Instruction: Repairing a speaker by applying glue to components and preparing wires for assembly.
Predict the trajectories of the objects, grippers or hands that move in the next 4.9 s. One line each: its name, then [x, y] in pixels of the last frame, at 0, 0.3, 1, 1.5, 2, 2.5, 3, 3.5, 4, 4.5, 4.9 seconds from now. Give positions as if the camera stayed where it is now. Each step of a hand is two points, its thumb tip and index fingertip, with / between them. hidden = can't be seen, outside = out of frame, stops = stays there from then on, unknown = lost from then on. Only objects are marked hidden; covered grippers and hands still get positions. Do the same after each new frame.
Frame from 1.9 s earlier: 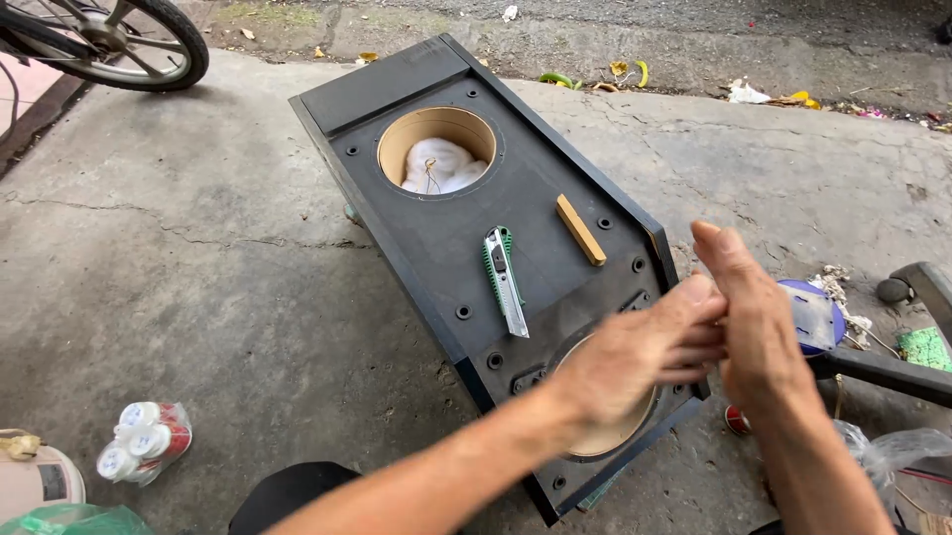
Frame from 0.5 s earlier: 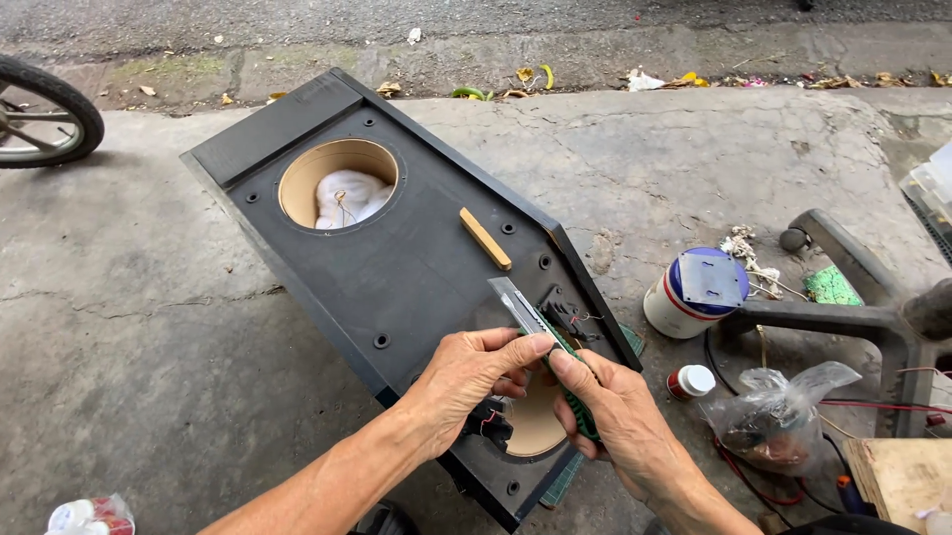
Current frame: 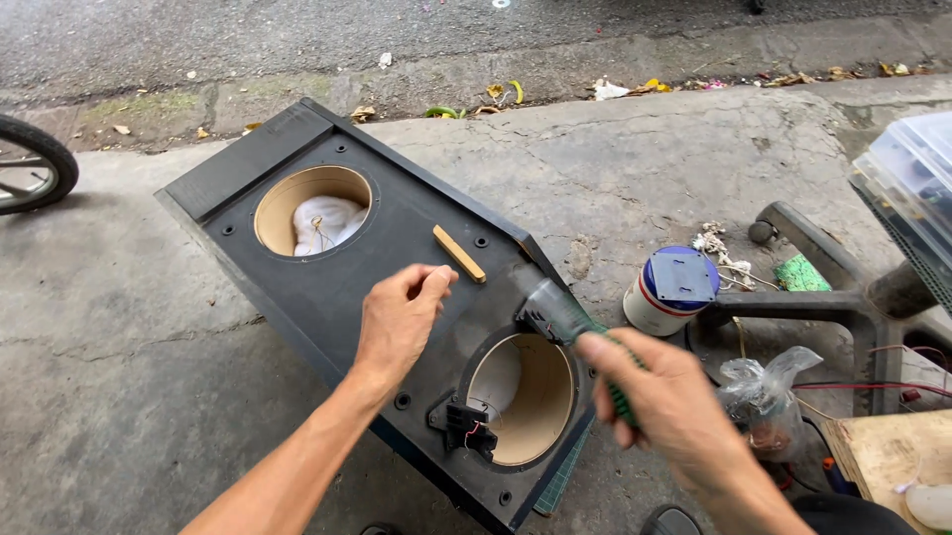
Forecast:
green utility knife: [588, 342] [900, 413] outside outside stops
wooden stick: [460, 253] [460, 253] [440, 255] [437, 255] [439, 267] stops
white plastic glue bottle: hidden hidden outside outside [942, 499] [884, 493] [893, 505] [870, 483] [881, 488] [912, 509] [931, 499]
left hand: [444, 274]/[459, 286] [456, 283]/[482, 250] [445, 259]/[447, 237] [444, 264]/[442, 236] [546, 293]/[547, 242] outside outside/[941, 500] [925, 455]/[916, 461] [945, 449]/[931, 466] [828, 493]/[861, 438] [910, 529]/[932, 473]
right hand: [584, 343]/[576, 371] [888, 412]/[875, 417] outside outside [917, 491]/[951, 497] [839, 499]/[855, 454] [838, 505]/[849, 461] [819, 467]/[864, 442] [821, 478]/[864, 450] [869, 498]/[931, 464] [907, 493]/outside

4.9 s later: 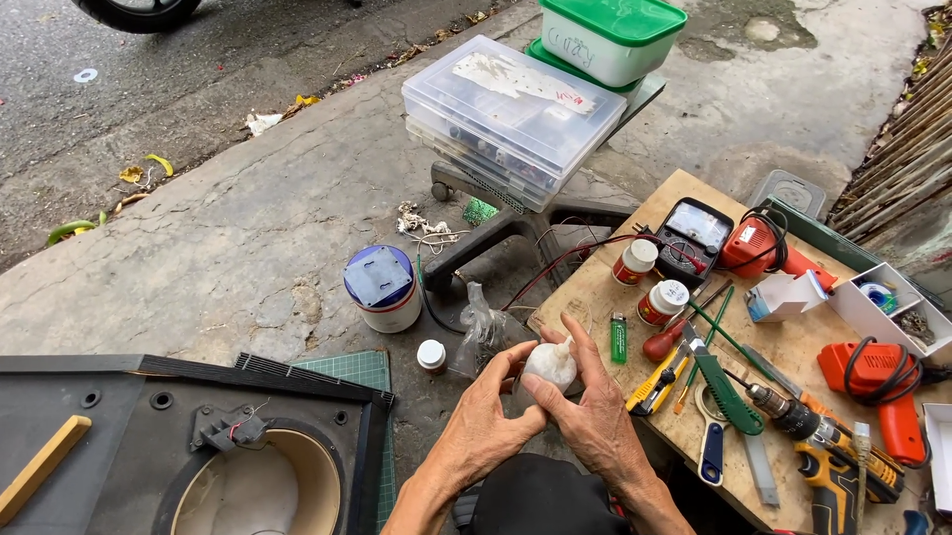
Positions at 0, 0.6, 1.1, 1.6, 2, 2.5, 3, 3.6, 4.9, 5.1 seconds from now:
white plastic glue bottle: [547, 367] [524, 362] [520, 361] [514, 363] [506, 360] [517, 353] [536, 356] [539, 354] [524, 370] [524, 370]
left hand: [537, 407]/[542, 346] [539, 385]/[525, 339] [535, 378]/[514, 341] [525, 380]/[505, 344] [527, 379]/[494, 337] [548, 373]/[511, 329] [569, 375]/[540, 323] [572, 376]/[544, 327] [540, 389]/[533, 338] [538, 387]/[532, 338]
right hand: [531, 377]/[560, 311] [553, 373]/[567, 324] [572, 361]/[568, 330] [565, 362]/[560, 334] [557, 364]/[557, 331] [582, 370]/[574, 352] [801, 465]/[784, 451] outside [573, 374]/[568, 332] [573, 374]/[566, 335]

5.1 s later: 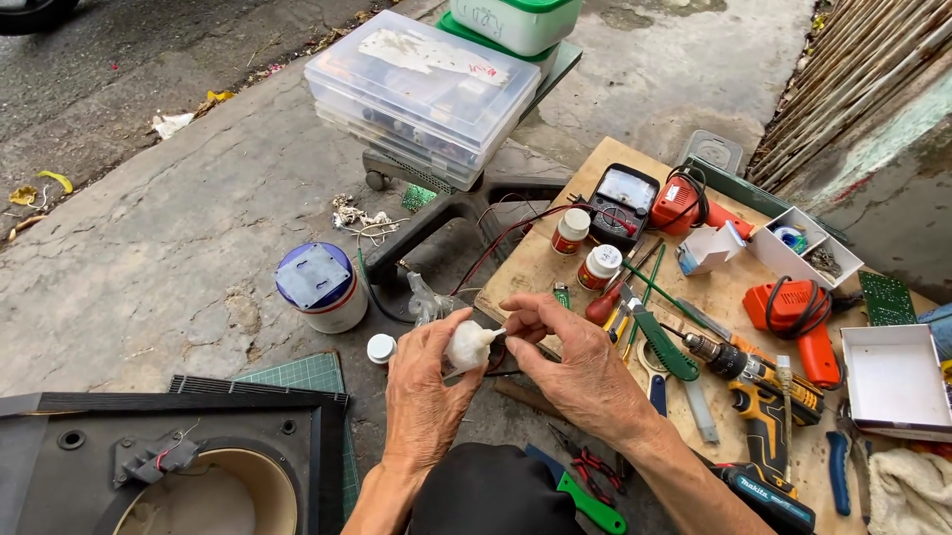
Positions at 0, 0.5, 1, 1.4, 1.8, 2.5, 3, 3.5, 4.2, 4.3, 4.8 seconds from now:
white plastic glue bottle: [467, 346] [470, 349] [470, 350] [461, 349] [461, 348] [461, 348] [461, 352] [459, 351] [428, 283] [436, 245] [475, 132]
thin glue nozzle tip: [531, 307] [531, 307] [531, 307] [531, 307] [531, 307] [531, 307] hidden hidden [548, 317] [550, 323] [576, 320]
left hand: [483, 361]/[471, 314] [484, 364]/[475, 317] [491, 374]/[476, 319] [487, 367]/[464, 315] [489, 363]/[465, 315] [490, 362]/[465, 314] [489, 362]/[464, 322] [490, 363]/[464, 322] [438, 278]/[429, 246] [458, 235]/[434, 206] [557, 145]/[480, 101]
right hand: [511, 343]/[502, 305] [513, 333]/[505, 311] [524, 329]/[521, 305] [572, 369]/[552, 369] [580, 415]/[575, 405] [575, 396]/[568, 374] [527, 308]/[539, 318] [535, 321]/[539, 329] [554, 310]/[554, 312] [555, 316]/[558, 318] [587, 317]/[587, 304]

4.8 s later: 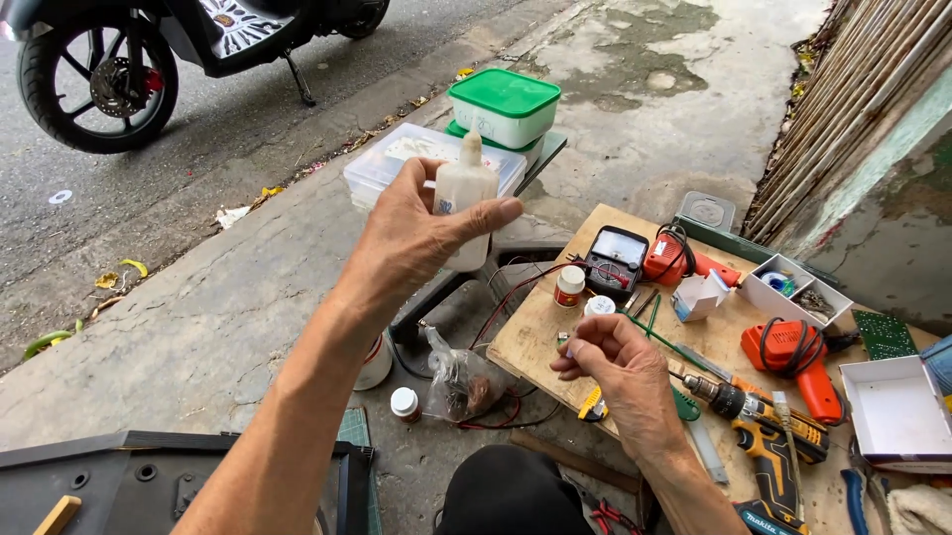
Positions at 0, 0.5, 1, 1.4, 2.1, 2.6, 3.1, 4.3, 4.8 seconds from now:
white plastic glue bottle: [464, 205] [492, 361] [489, 370] [491, 371] [495, 376] [504, 380] [503, 385] [544, 388] [547, 393]
thin glue nozzle tip: [565, 348] [545, 302] [525, 323] [527, 328] [529, 332] [531, 338] [513, 319] [508, 316] [499, 317]
left hand: [512, 210]/[469, 185] [529, 384]/[502, 339] [525, 392]/[498, 349] [526, 394]/[499, 350] [530, 390]/[510, 358] [537, 387]/[522, 358] [504, 369]/[516, 356] [505, 333]/[515, 319] [511, 334]/[515, 335]
right hand: [571, 342]/[571, 333] [550, 299]/[551, 293] [531, 311]/[533, 308] [531, 315]/[537, 312] [532, 319]/[536, 321] [533, 321]/[531, 331] [523, 346]/[512, 327] [553, 399]/[525, 369] [566, 382]/[522, 369]

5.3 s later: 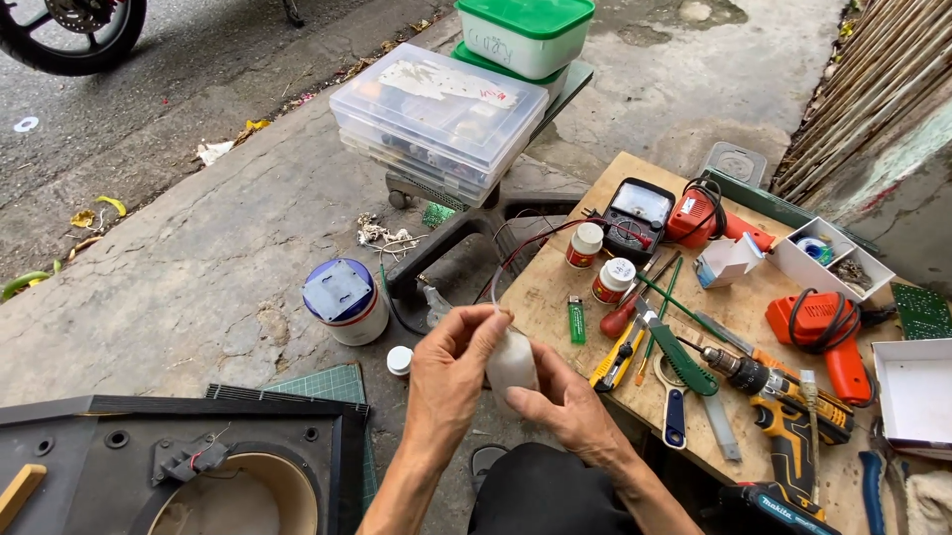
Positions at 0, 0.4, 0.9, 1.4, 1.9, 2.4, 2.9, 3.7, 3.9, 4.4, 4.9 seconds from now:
white plastic glue bottle: [510, 364] [522, 350] [536, 312] [543, 296] stops
thin glue nozzle tip: [495, 302] [496, 276] [496, 249] [494, 331] [421, 363] [347, 475] [339, 501] [320, 474] [325, 469] [328, 477] [334, 477]
green lighter: [576, 320] [576, 320] [575, 315] [575, 311] [634, 330] [378, 472] [369, 475] [367, 489] [373, 481] [350, 494] [358, 493]
left hand: [501, 320]/[509, 320] [525, 326]/[525, 327] [510, 266]/[511, 270] [484, 321]/[490, 324] [407, 363]/[413, 364] [329, 473]/[347, 472] [335, 516]/[341, 499] [316, 510]/[323, 500] [319, 503]/[327, 494] [323, 509]/[334, 503] [328, 508]/[339, 504]
right hand: [509, 395]/[502, 344] [505, 371]/[509, 327] [524, 330]/[536, 301] [567, 317]/[581, 287] [637, 303]/[642, 287] [351, 472]/[352, 465] [342, 485]/[352, 494] [358, 449]/[350, 477] [357, 438]/[355, 480] [348, 465]/[357, 490] [360, 463]/[358, 485]

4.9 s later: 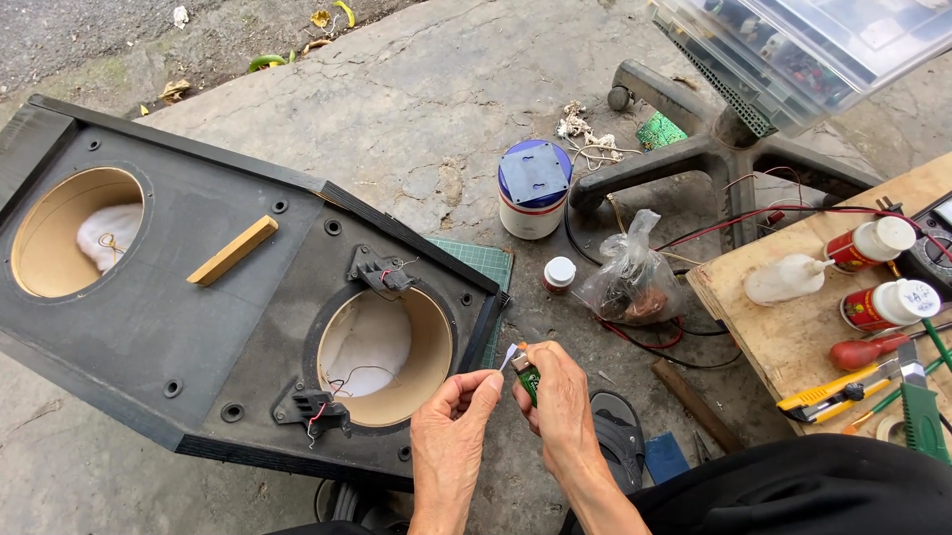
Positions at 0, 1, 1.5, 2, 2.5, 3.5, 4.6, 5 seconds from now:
white plastic glue bottle: [784, 278] [784, 278] [784, 278] [784, 278] [784, 278] [784, 278] [685, 350] [584, 412]
thin glue nozzle tip: [509, 354] [513, 355] [513, 360] [514, 363] [517, 364] [522, 352] [573, 327] [570, 352]
green lighter: [528, 380] [531, 384] [530, 387] [527, 390] [530, 394] [617, 360] [837, 323] [837, 323]
left hand: [497, 378]/[503, 379] [497, 373]/[505, 383] [499, 382]/[504, 382] [496, 380]/[501, 379] [497, 381]/[501, 381] [511, 375]/[517, 392] [555, 356]/[556, 361] [555, 353]/[561, 354]
right hand: [533, 353]/[523, 371] [538, 353]/[530, 379] [538, 361]/[527, 376] [538, 366]/[523, 378] [539, 365]/[530, 382] [633, 339]/[622, 337] [670, 372]/[698, 295] [573, 448]/[579, 350]

